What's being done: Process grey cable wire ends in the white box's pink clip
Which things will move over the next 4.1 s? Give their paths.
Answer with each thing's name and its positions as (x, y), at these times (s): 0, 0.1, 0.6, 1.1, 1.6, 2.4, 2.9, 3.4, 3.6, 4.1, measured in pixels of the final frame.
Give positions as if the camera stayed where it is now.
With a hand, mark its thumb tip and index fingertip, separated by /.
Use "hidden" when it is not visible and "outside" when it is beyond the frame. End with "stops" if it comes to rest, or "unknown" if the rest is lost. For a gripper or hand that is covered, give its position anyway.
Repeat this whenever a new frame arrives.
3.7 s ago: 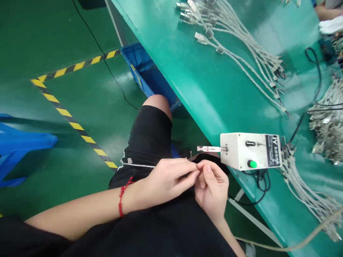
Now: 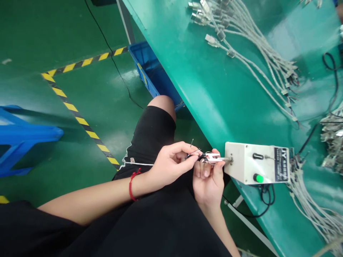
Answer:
grey cable with stripped wire ends: (145, 164) (145, 164) (145, 167) (147, 169) (143, 171) (143, 177) (144, 173) (144, 173) stops
left hand: (199, 158)/(198, 157) (199, 159)/(198, 157) (201, 159)/(198, 158) (201, 159)/(195, 161) (196, 161)/(191, 162) (200, 183)/(199, 183) (200, 177)/(199, 178) (202, 188)/(207, 191) (202, 189)/(207, 192) (205, 200)/(211, 203)
right hand: (222, 159)/(213, 151) (222, 159)/(213, 151) (217, 174)/(212, 165) (253, 188)/(260, 178) (223, 185)/(224, 178) (205, 183)/(206, 182) (204, 180)/(206, 176) (206, 189)/(209, 188) (205, 188)/(209, 189) (210, 185)/(210, 188)

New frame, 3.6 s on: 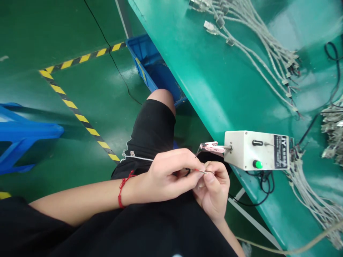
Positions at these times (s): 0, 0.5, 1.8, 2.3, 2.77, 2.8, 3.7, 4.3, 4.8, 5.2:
left hand: (201, 173)/(206, 175) (205, 183)/(211, 185) (205, 193)/(213, 200) (200, 170)/(202, 172) (195, 157)/(196, 156) (195, 157)/(196, 155) (196, 146)/(195, 146) (196, 147)/(195, 148) stops
right hand: (205, 173)/(209, 174) (210, 170)/(209, 172) (208, 170)/(206, 175) (201, 168)/(206, 165) (217, 153)/(203, 157) (221, 151)/(203, 156) (224, 146)/(214, 140) (224, 147)/(212, 143) (224, 148)/(212, 143) (217, 156)/(205, 150)

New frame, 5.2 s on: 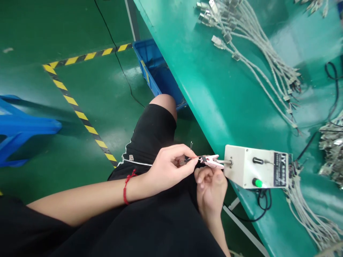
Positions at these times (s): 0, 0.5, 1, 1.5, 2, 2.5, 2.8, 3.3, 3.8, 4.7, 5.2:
grey cable with stripped wire ends: (144, 164) (144, 166) (143, 167) (142, 168) (143, 171) (142, 171) (142, 170) (143, 171) (141, 173) stops
left hand: (197, 161)/(196, 162) (198, 164)/(196, 162) (197, 164)/(196, 163) (195, 162)/(192, 162) (195, 179)/(198, 180) (196, 180)/(199, 181) (196, 179)/(201, 181) (195, 184)/(202, 188) (196, 187)/(195, 191) (197, 185)/(194, 188) (200, 186)/(194, 187)
right hand: (217, 171)/(205, 163) (253, 191)/(261, 183) (251, 189)/(260, 186) (224, 193)/(234, 187) (200, 178)/(200, 176) (201, 178)/(203, 178) (201, 178)/(206, 178) (204, 186)/(207, 187) (204, 195)/(208, 191) (203, 192)/(207, 189) (206, 193)/(209, 197)

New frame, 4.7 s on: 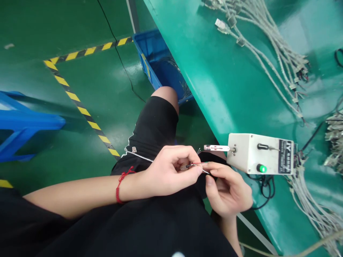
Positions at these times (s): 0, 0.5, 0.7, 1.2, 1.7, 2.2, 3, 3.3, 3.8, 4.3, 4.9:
left hand: (201, 170)/(198, 172) (204, 170)/(198, 172) (205, 170)/(198, 173) (202, 173)/(199, 175) (202, 174)/(199, 176) (201, 175)/(199, 177) (200, 173)/(199, 175) (200, 174)/(198, 176) (200, 175)/(198, 177) (200, 176)/(200, 177) (201, 180)/(207, 186)
right hand: (206, 177)/(211, 172) (210, 179)/(213, 181) (209, 183)/(213, 180) (207, 180)/(209, 181) (206, 179)/(209, 179) (206, 179)/(208, 181) (206, 179)/(208, 181) (206, 179)/(208, 180) (205, 178)/(208, 182) (207, 182)/(213, 181) (208, 185)/(212, 184)

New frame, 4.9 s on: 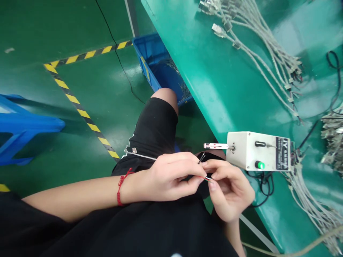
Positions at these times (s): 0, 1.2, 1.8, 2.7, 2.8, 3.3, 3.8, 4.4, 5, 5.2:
left hand: (201, 176)/(208, 181) (202, 177)/(209, 183) (202, 177)/(209, 182) (202, 176)/(209, 183) (203, 177)/(209, 183) (202, 177)/(208, 183) (202, 172)/(205, 171) (207, 167)/(203, 169) (204, 160)/(203, 160) (208, 171)/(204, 169)
right hand: (208, 181)/(212, 179) (210, 181)/(212, 182) (211, 181)/(212, 182) (210, 181)/(212, 181) (210, 181)/(211, 181) (209, 180)/(210, 181) (206, 174)/(208, 171) (206, 163)/(207, 164) (205, 156)/(205, 161) (204, 156)/(203, 161)

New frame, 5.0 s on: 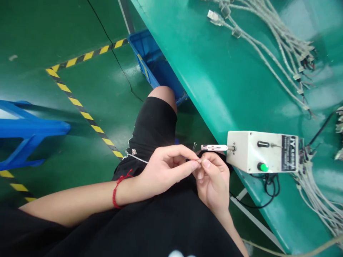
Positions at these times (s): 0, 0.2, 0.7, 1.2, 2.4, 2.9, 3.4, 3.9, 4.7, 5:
grey cable with stripped wire ends: (141, 160) (142, 161) (141, 162) (140, 161) (140, 161) (141, 155) (142, 151) (143, 151) stops
left hand: (200, 164)/(199, 164) (204, 176)/(201, 173) (201, 172)/(199, 172) (200, 167)/(199, 167) (198, 163)/(199, 161) (196, 157)/(196, 155) (196, 152)/(195, 151) (199, 146)/(196, 147) stops
right hand: (202, 159)/(202, 164) (201, 159)/(201, 164) (202, 168)/(205, 164) (202, 166)/(204, 163) (204, 163)/(205, 159) (225, 151)/(204, 157) (225, 151)/(215, 140) (223, 149)/(216, 141) (222, 152)/(211, 141) unknown

